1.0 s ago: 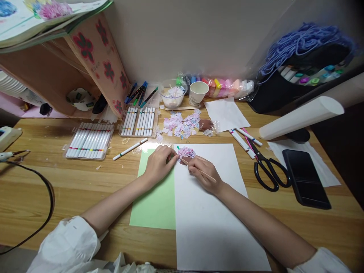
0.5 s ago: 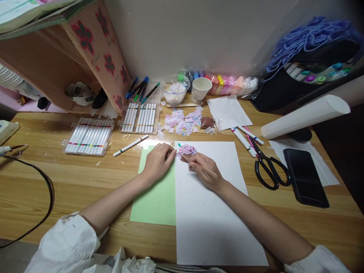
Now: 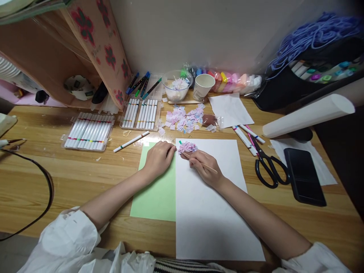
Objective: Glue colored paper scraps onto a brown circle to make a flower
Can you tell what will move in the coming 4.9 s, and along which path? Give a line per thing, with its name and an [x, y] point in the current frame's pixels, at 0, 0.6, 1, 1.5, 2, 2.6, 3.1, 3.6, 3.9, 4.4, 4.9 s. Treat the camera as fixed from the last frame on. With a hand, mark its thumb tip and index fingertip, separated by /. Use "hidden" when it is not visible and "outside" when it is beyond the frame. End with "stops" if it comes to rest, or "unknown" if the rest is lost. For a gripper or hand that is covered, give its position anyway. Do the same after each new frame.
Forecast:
wooden craft stick: [201, 163] [199, 162] [201, 156] [209, 161] [209, 164] [206, 154] [200, 162] [212, 169] [204, 166] [201, 161] [199, 156]
small pale paper scrap: hidden hidden hidden hidden hidden [176, 145] [181, 156] [181, 156] [182, 154] hidden hidden
left hand: [174, 148]/[173, 152] [174, 148]/[174, 151] [174, 148]/[174, 151] [162, 132]/[161, 132] [163, 135]/[161, 137] [180, 146]/[177, 151] [183, 156]/[180, 158] [177, 156]/[177, 157] [178, 153]/[177, 154] [175, 149]/[174, 152] [175, 150]/[174, 151]
right hand: [191, 159]/[190, 166] [191, 158]/[188, 166] [193, 149]/[193, 160] [205, 152]/[197, 165] [204, 156]/[198, 168] [200, 151]/[192, 151] [186, 158]/[193, 160] [206, 158]/[199, 168] [196, 155]/[192, 167] [193, 152]/[190, 162] [190, 146]/[188, 159]

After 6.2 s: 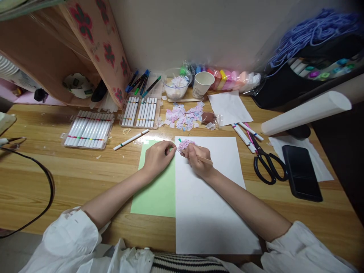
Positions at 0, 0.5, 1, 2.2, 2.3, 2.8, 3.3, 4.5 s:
wooden craft stick: [198, 157] [199, 155] [229, 164] [220, 159] [218, 160] [218, 158] [221, 153] [223, 157]
left hand: [174, 149]/[174, 150] [174, 149]/[174, 150] [174, 136]/[175, 138] [194, 144]/[190, 148] [193, 144]/[190, 148] [180, 138]/[179, 141] [176, 136]/[177, 140] [197, 148]/[194, 151]
right hand: [190, 147]/[186, 158] [191, 145]/[187, 158] [224, 150]/[214, 166] [211, 148]/[206, 159] [210, 148]/[206, 159] [209, 147]/[205, 158] [216, 138]/[208, 152] [218, 144]/[209, 159]

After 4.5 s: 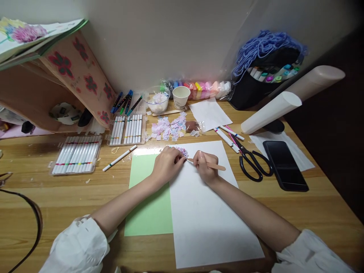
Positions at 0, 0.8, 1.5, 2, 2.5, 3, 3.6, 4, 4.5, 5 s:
wooden craft stick: [206, 164] [203, 162] [201, 157] [209, 160] [211, 161] [206, 166] [199, 166] [196, 164] [195, 160] [205, 163]
left hand: [184, 157]/[182, 161] [181, 154]/[179, 157] [165, 152]/[164, 155] [169, 140]/[168, 140] [165, 140]/[165, 143] [172, 154]/[171, 157] [174, 158]/[173, 161] [174, 156]/[172, 159] [163, 148]/[164, 153] [167, 141]/[166, 142]
right hand: [200, 152]/[195, 167] [197, 151]/[194, 164] [195, 146]/[193, 161] [206, 147]/[198, 162] [207, 148]/[199, 163] [200, 154]/[194, 168] [187, 156]/[186, 168] [184, 155]/[186, 167] [183, 149]/[183, 162] [195, 150]/[190, 163]

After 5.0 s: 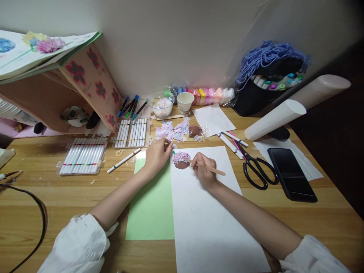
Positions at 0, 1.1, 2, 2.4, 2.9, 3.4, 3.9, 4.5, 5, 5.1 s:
wooden craft stick: [208, 168] [205, 169] [201, 163] [200, 157] [206, 164] stops
left hand: [171, 145]/[170, 146] [181, 159]/[180, 161] [164, 149]/[166, 155] [164, 150]/[166, 157] [164, 150]/[166, 155] [169, 140]/[167, 142] [170, 135]/[167, 136] [169, 136]/[168, 137] [165, 134]/[165, 139] [165, 136]/[165, 143]
right hand: [198, 154]/[193, 168] [195, 157]/[192, 170] [192, 151]/[190, 165] [191, 147]/[190, 162] [200, 151]/[195, 167] stops

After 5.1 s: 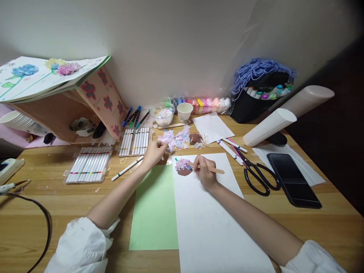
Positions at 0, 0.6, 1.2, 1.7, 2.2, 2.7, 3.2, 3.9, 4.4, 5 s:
wooden craft stick: [207, 169] [207, 168] [211, 166] [211, 173] [215, 180] [207, 180] [205, 178] [205, 167] [211, 167] [211, 167]
small pastel paper scrap: hidden hidden [189, 164] [192, 171] [189, 170] [188, 170] hidden hidden hidden hidden
left hand: [167, 144]/[167, 150] [174, 151]/[172, 154] [186, 172]/[183, 176] [193, 171]/[189, 176] [187, 172]/[184, 174] [183, 170]/[181, 173] [174, 161]/[173, 166] [169, 161]/[171, 158] [170, 152]/[168, 150] [167, 147]/[166, 149]
right hand: [201, 156]/[195, 171] [201, 156]/[196, 171] [191, 162]/[196, 161] [193, 171]/[201, 171] [207, 170]/[201, 177] [199, 171]/[196, 178] [196, 169]/[194, 176] [196, 161]/[196, 167] [203, 162]/[202, 168] [203, 161]/[202, 168]

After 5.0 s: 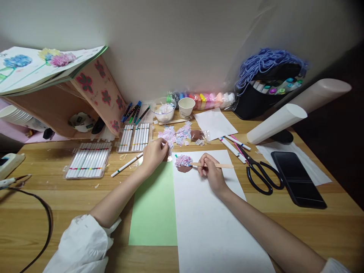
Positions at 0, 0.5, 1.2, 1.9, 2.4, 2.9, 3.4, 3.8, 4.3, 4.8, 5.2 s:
wooden craft stick: [213, 165] [212, 165] [213, 165] [213, 165] [216, 165] [221, 176] [223, 173] [226, 175] [218, 177] [214, 174] [212, 172]
small lilac paper scrap: hidden hidden hidden hidden [180, 152] [195, 174] [195, 174] [194, 171] [195, 168] [194, 164] [192, 163]
left hand: [167, 144]/[166, 145] [170, 148]/[170, 148] [169, 149]/[169, 148] [168, 144]/[168, 145] [179, 149]/[176, 152] [193, 176]/[189, 178] [192, 172]/[190, 171] [193, 173]/[192, 174] [191, 166]/[189, 168] [190, 165]/[187, 165] [176, 164]/[173, 166]
right hand: [204, 158]/[203, 166] [204, 158]/[203, 166] [204, 158]/[203, 166] [204, 158]/[203, 166] [208, 157]/[206, 165] [212, 166]/[210, 175] [214, 162]/[211, 171] [217, 164]/[215, 174] [208, 168]/[207, 177] [205, 165]/[204, 173] [203, 163]/[204, 171]

